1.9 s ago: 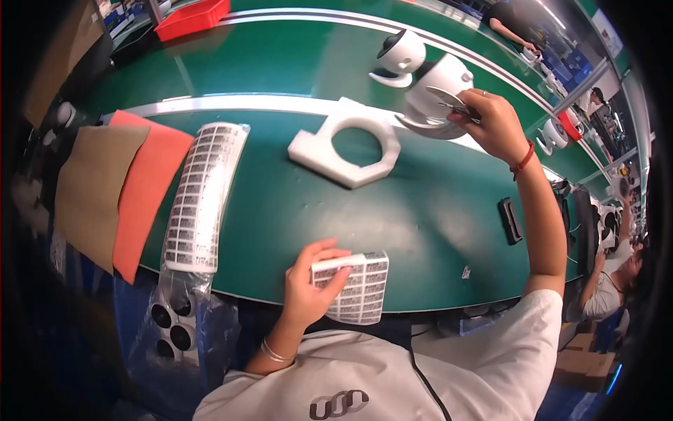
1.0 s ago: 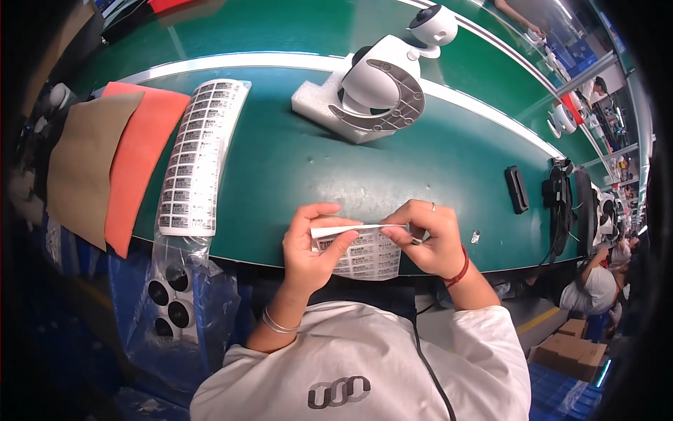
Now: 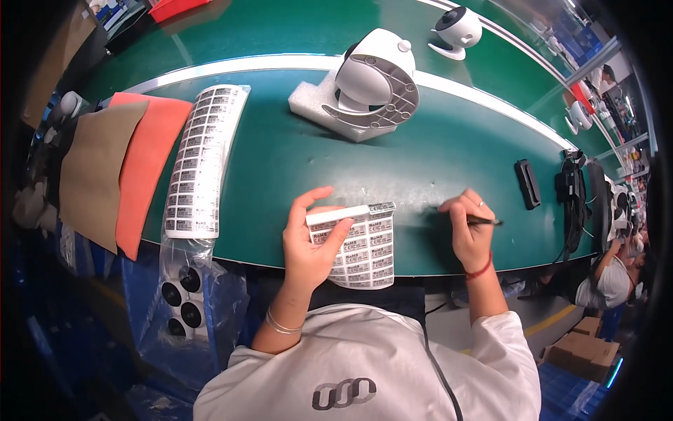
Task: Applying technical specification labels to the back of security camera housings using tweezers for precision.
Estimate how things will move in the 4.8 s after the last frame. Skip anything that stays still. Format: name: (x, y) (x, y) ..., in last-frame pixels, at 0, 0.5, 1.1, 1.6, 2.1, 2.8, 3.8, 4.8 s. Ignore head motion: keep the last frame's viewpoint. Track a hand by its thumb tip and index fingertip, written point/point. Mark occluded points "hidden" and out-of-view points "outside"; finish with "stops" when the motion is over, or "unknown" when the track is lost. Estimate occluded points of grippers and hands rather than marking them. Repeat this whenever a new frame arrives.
small label sheet: (357, 247) (360, 249) (363, 257) (366, 256) (372, 254) (374, 255) (385, 235) (410, 224)
black tweezers: (471, 218) (448, 241) (388, 182) (380, 170) (382, 160) (415, 76) (435, 191) (430, 183)
white security camera: (375, 80) (375, 80) (375, 80) (375, 80) (375, 80) (378, 82) (535, 74) (535, 74)
white security camera: (189, 279) (189, 279) (189, 279) (189, 279) (189, 279) (189, 279) (189, 279) (168, 309)
left hand: (349, 221)/(328, 189) (349, 223)/(327, 190) (353, 235)/(341, 206) (358, 239)/(350, 214) (361, 239)/(352, 215) (376, 228)/(365, 198) (366, 229)/(347, 207) (171, 316)/(151, 296)
right hand: (447, 205)/(447, 211) (417, 240)/(421, 221) (372, 166)/(373, 153) (366, 151)/(364, 137) (367, 138)/(368, 129) (399, 92)/(422, 89) (413, 199)/(405, 183) (419, 198)/(419, 184)

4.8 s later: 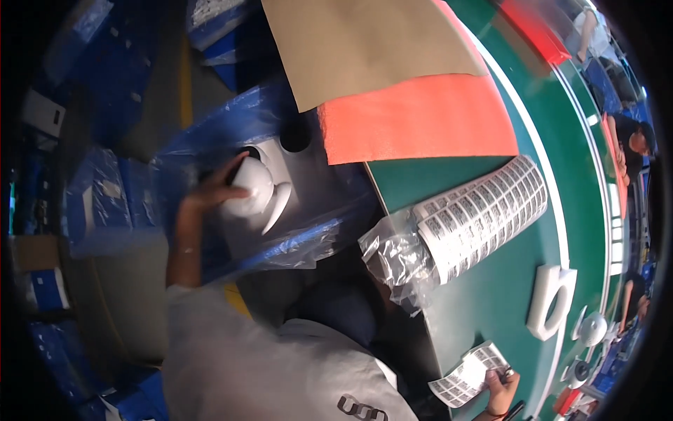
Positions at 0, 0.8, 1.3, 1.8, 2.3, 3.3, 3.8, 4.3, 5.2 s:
small label sheet: (468, 376) (438, 402) (446, 400) (450, 388) (452, 389) (464, 392) (464, 389) stops
black tweezers: (503, 375) (453, 403) (460, 404) (472, 392) (473, 392) (485, 399) (485, 398) (501, 412) (482, 412)
white security camera: (253, 191) (550, 332) (552, 305) (554, 343) (557, 335) (560, 327) stops
left hand: (247, 198)/(247, 151) (570, 347)/(564, 319) (553, 283)/(549, 273) (521, 362)/(529, 350) (530, 341)/(532, 333) (475, 375)/(477, 364) (470, 377)/(475, 369) (477, 364)/(484, 357) (472, 365)/(500, 346)
right hand: (491, 373)/(498, 366) (448, 403)/(448, 400) (456, 403)/(457, 397) (464, 392)/(464, 386) (467, 392)/(467, 386) (478, 391)/(484, 387) (481, 386)/(478, 391) (507, 408)/(501, 403) (477, 406)/(490, 406)

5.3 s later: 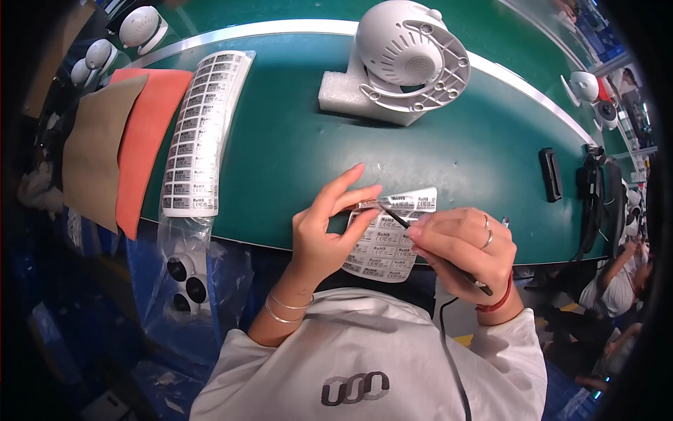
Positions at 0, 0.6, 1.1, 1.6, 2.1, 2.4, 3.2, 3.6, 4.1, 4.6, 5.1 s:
small label sheet: (389, 236) (391, 238) (392, 237) (395, 236) (395, 238) (393, 240) (395, 234) (390, 228) (377, 222) (376, 233) (373, 230)
black tweezers: (433, 246) (434, 163) (428, 154) (431, 143) (458, 48) (442, 9) (215, 32) outside (467, 57) (419, 216) (484, 213)
white security camera: (411, 56) (411, 56) (411, 56) (411, 56) (413, 55) outside outside stops
white security camera: (142, 28) (142, 28) (142, 28) (142, 28) (142, 28) (142, 28) (160, 12) outside (408, 57) (414, 62) (414, 62)
left hand: (372, 209)/(357, 165) (373, 217)/(366, 178) (369, 220)/(366, 190) (373, 217)/(371, 192) (385, 210)/(382, 186) (387, 211)/(385, 187) (391, 224)/(390, 199) (376, 212)/(371, 190) (347, 195)/(341, 174) (372, 206)/(363, 186) (364, 201)/(361, 188)
right hand: (422, 245)/(421, 235) (437, 180)/(429, 149) (427, 157)/(422, 139) (424, 141)/(424, 128) (448, 65)/(460, 48) (443, 22)/(453, 13) (221, 32)/(213, 22) outside (444, 83)/(454, 69) (396, 209)/(397, 199) (467, 215)/(473, 194)

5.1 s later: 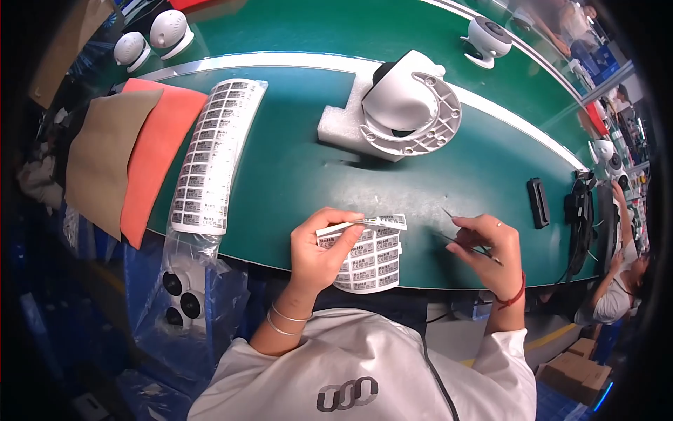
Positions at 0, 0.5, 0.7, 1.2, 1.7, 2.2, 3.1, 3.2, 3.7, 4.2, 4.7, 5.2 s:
small label sheet: (368, 255) (373, 253) (372, 255) (374, 258) (376, 260) (377, 263) (383, 263) (383, 262) (382, 258) (371, 250) (371, 258) (367, 252)
black tweezers: (470, 239) (437, 259) (445, 210) (421, 198) (435, 187) (519, 160) (365, 32) (313, 39) (309, 5) (437, 91) (433, 240) (472, 235)
white security camera: (170, 32) (170, 32) (170, 32) (170, 32) (170, 32) (170, 32) (170, 32) (170, 32) (265, 11) (395, 93) (408, 95) (408, 95)
left hand: (361, 228)/(358, 217) (366, 235)/(354, 201) (365, 238)/(353, 204) (369, 243)/(364, 217) (371, 245)/(365, 221) (378, 244)/(373, 227) (389, 251)/(387, 233) (390, 252)/(389, 234) (384, 246)/(376, 221) (365, 231)/(350, 200) (366, 238)/(356, 216) (357, 229)/(337, 193)
right hand: (454, 242)/(459, 222) (415, 254)/(414, 242) (433, 212)/(432, 200) (410, 182)/(409, 172) (414, 184)/(421, 165) (504, 132)/(493, 132) (360, 34)/(366, 26) (308, 42)/(304, 31) (306, 18)/(318, 12) (430, 115)/(437, 91) (403, 239)/(401, 229) (454, 225)/(457, 223)

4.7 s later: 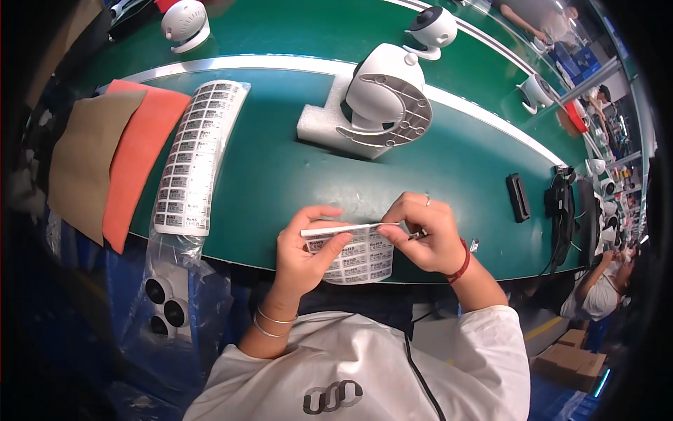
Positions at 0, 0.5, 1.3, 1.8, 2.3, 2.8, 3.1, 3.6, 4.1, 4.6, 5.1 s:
small label sheet: (355, 255) (351, 248) (368, 245) (365, 253) (365, 255) (365, 256) (363, 258) (365, 260) (366, 258) (368, 258) (357, 248)
black tweezers: (416, 234) (454, 229) (443, 231) (403, 194) (391, 190) (416, 180) (383, 188) (419, 105) (425, 46) (310, 43) (428, 84)
white security camera: (386, 96) (386, 96) (386, 96) (386, 96) (386, 96) (386, 96) (386, 96) (374, 86) (436, 27) (494, 61) (494, 61)
white security camera: (185, 24) (185, 24) (185, 24) (185, 24) (185, 24) (185, 24) (185, 24) (185, 24) (185, 24) (305, 4) (331, 41)
left hand: (349, 235)/(338, 213) (340, 226)/(319, 191) (343, 235)/(331, 202) (345, 242)/(341, 207) (346, 246)/(347, 212) (347, 246)/(349, 215) (348, 245)/(354, 221) (353, 247)/(358, 227) (354, 251)/(359, 230) (351, 255)/(356, 232) (342, 236)/(324, 209)
right hand: (386, 234)/(384, 224) (436, 219)/(439, 217) (418, 229)/(422, 215) (390, 185)/(393, 169) (380, 175)/(384, 160) (396, 168)/(402, 160) (374, 173)/(377, 162) (416, 117)/(426, 99) (429, 55)/(432, 53) (317, 53)/(318, 42) (414, 96)/(417, 87)

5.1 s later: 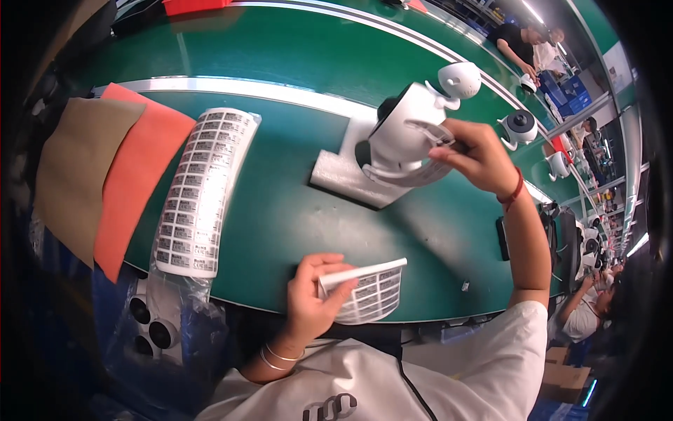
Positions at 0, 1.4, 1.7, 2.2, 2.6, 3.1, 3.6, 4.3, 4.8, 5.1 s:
small label sheet: (368, 293) (383, 294) (386, 300) (385, 295) (383, 291) (384, 289) (383, 290) (373, 304) (372, 264) (372, 264)
black tweezers: (446, 142) (466, 296) (428, 305) (446, 281) (417, 246) (413, 240) (418, 228) (418, 236) stops
white security camera: (410, 133) (406, 151) stops
left hand: (353, 280)/(337, 255) (357, 275)/(356, 252) (365, 283)/(341, 234) (363, 282)/(339, 234) (358, 283)/(343, 243) (360, 282)/(347, 247) (360, 283)/(349, 250) (345, 263)/(351, 234) (368, 198)/(358, 185) (369, 191)/(363, 184)
right hand: (432, 154)/(434, 143) (442, 302)/(455, 286) (405, 306)/(413, 290) (424, 269)/(435, 263) (406, 234)/(412, 224) (401, 229)/(408, 219) (405, 220)/(412, 210) (406, 224)/(413, 215) stops

